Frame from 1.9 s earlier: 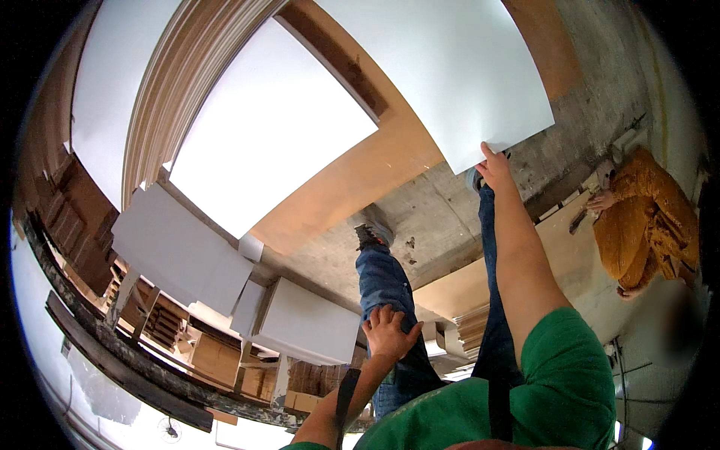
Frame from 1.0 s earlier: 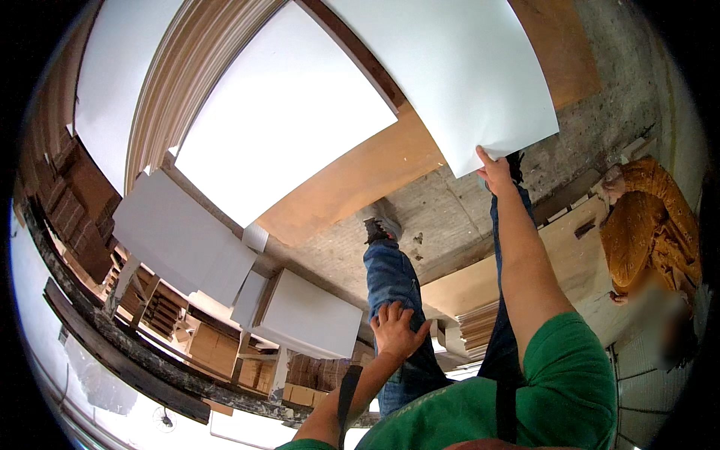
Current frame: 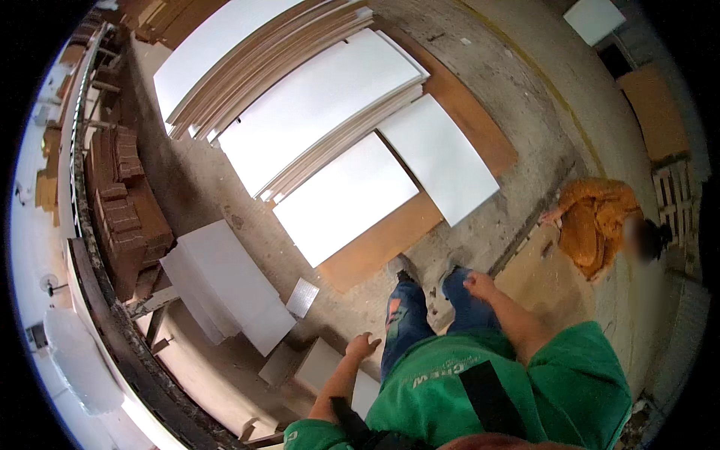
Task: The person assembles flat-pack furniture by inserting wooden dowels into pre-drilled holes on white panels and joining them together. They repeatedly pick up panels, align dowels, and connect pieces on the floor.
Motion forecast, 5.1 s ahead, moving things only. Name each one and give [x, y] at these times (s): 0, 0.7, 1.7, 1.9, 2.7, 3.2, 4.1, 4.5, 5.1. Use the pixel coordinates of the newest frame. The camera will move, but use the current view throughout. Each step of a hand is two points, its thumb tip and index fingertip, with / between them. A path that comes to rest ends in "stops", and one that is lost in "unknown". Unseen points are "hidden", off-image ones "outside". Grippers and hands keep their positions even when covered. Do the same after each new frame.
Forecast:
left hand: [381, 339]/[371, 332] [402, 334]/[395, 321] [424, 354]/[416, 342] [423, 354]/[415, 342] [422, 357]/[414, 344] [420, 356]/[412, 343] [417, 361]/[409, 350] [408, 378]/[406, 369] [366, 400]/[363, 392]
right hand: [465, 283]/[470, 277] [493, 334]/[498, 329] [492, 346]/[495, 342] [490, 345]/[494, 342] [498, 331]/[500, 329] [492, 329]/[495, 329] [493, 324]/[496, 322] [496, 323]/[498, 321] [449, 342]/[453, 334]

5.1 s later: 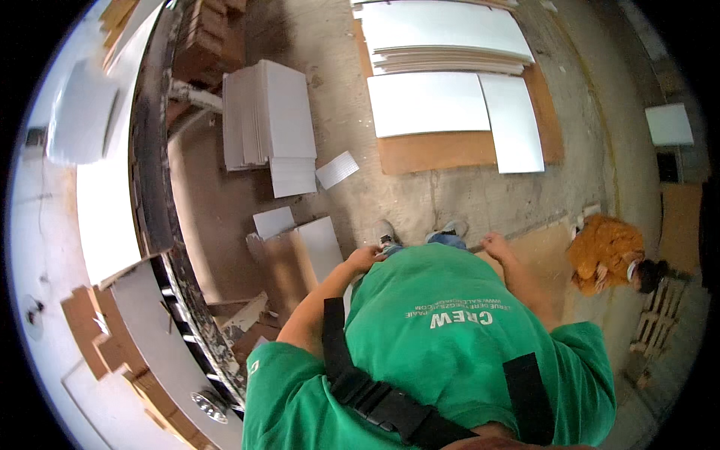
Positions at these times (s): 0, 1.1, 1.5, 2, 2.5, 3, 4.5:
left hand: [385, 258]/[380, 253] [435, 262]/[435, 262] [417, 269]/[419, 265] [410, 277]/[410, 272] [403, 251]/[405, 251] [395, 261]/[405, 255] [480, 350]/[476, 347]
right hand: [481, 240]/[484, 238] [422, 138]/[420, 132] [359, 191]/[355, 184] [353, 241]/[350, 236] [326, 245]/[324, 241] [311, 228]/[311, 223] [461, 404]/[458, 405]

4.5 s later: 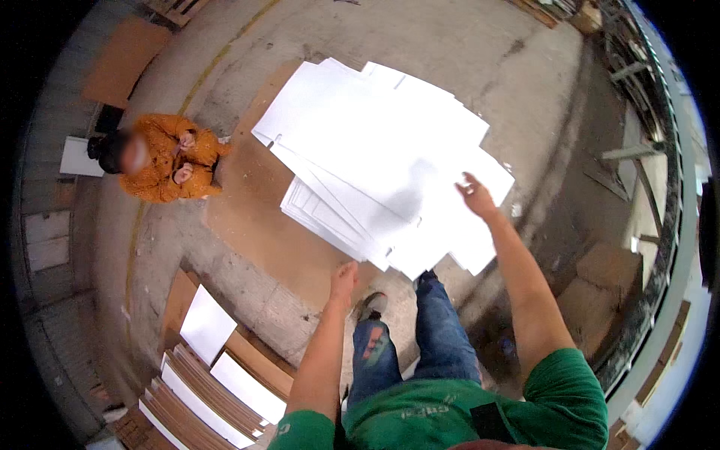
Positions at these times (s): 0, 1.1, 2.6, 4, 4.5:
bunch of long white notched panels: [382, 157] [395, 183] [472, 277] [371, 351] [368, 360]
left hand: [354, 264]/[356, 268] [370, 242]/[353, 249] [398, 317]/[385, 318] [387, 388]/[382, 384] [376, 413]/[376, 401]
right hand: [455, 191]/[463, 179] [446, 197]/[454, 200] [487, 378]/[484, 390] [371, 398]/[359, 399] [371, 404]/[362, 402]

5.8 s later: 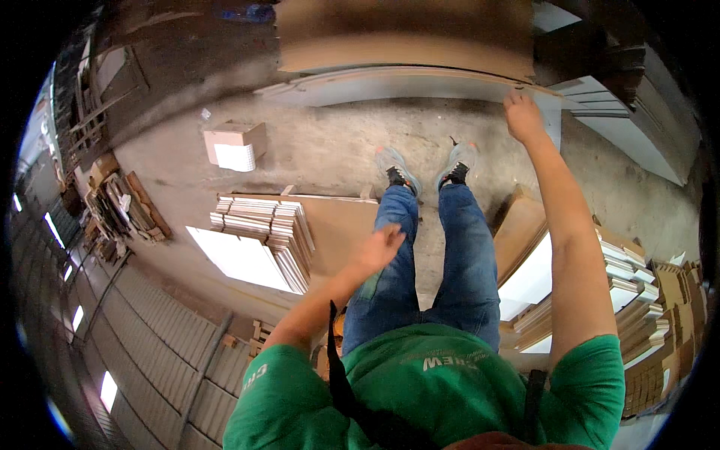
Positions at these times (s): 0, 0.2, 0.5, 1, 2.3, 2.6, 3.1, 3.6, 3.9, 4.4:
white sheet of small stickers: [234, 156] [234, 156] [234, 156] [234, 156] [289, 119] [323, 142] [344, 136] [343, 136] [341, 136] [332, 134]
left hand: [402, 237]/[397, 228] [375, 294]/[366, 276] [354, 302]/[352, 294] [273, 296]/[282, 299] [283, 149]/[265, 123] [313, 181]/[309, 160] [334, 171]/[333, 154] [336, 154]/[337, 139] [332, 149]/[332, 136] [316, 139]/[320, 126]
right hand: [511, 117]/[505, 98] [505, 171]/[504, 155] [458, 312]/[461, 292] [397, 332]/[405, 335] [340, 149]/[337, 116] [337, 182]/[335, 156] [358, 169]/[357, 157] [348, 154]/[342, 153] [346, 149]/[339, 146] [327, 148]/[327, 146]

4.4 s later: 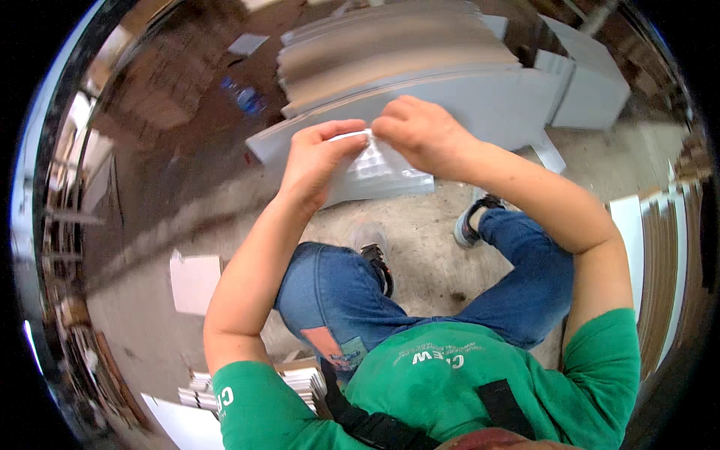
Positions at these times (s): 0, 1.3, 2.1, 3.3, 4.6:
bunch of long white notched panels: [439, 118] [376, 132] [393, 134] [381, 142] [375, 175]
white sheet of small stickers: [374, 166] [231, 165] [231, 174] [213, 189] [302, 180]
left hand: [362, 140]/[363, 126] [262, 154]/[263, 154] [283, 140]/[255, 161] [261, 142]/[232, 169] [291, 188]/[277, 168]
right hand: [389, 139]/[387, 134] [425, 89]/[427, 88] [433, 92]/[439, 85] [422, 104]/[413, 93] [346, 141]/[339, 131]

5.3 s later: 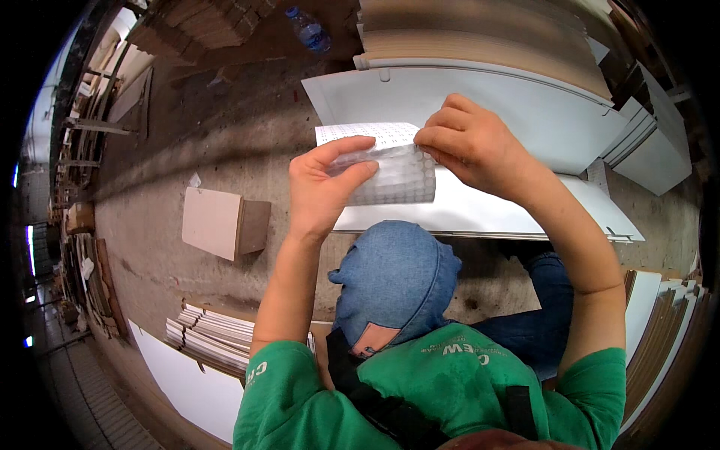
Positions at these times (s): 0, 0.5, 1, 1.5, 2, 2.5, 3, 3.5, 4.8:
bunch of long white notched panels: [472, 191] [472, 191] [461, 153] [460, 155] [501, 158] [523, 181] [545, 218] [481, 178] [470, 142]
white sheet of small stickers: [380, 161] [310, 131] [290, 116] [287, 109] [279, 90] [282, 121] [259, 184] [250, 189] outside
left hand: [375, 170]/[372, 144] [302, 135]/[302, 123] [324, 76]/[301, 96] [323, 92]/[295, 100] [301, 79]/[306, 94] [273, 126]/[278, 127] [249, 175]/[245, 176] [252, 203]/[250, 193] [395, 2]/outside
right hand: [435, 151]/[427, 142] [456, 113]/[454, 110] [498, 101]/[503, 100] [510, 78]/[513, 73] [497, 97]/[499, 90] [538, 136]/[545, 118] [516, 239]/[501, 214] [522, 190]/[514, 177] [537, 145]/[541, 130]

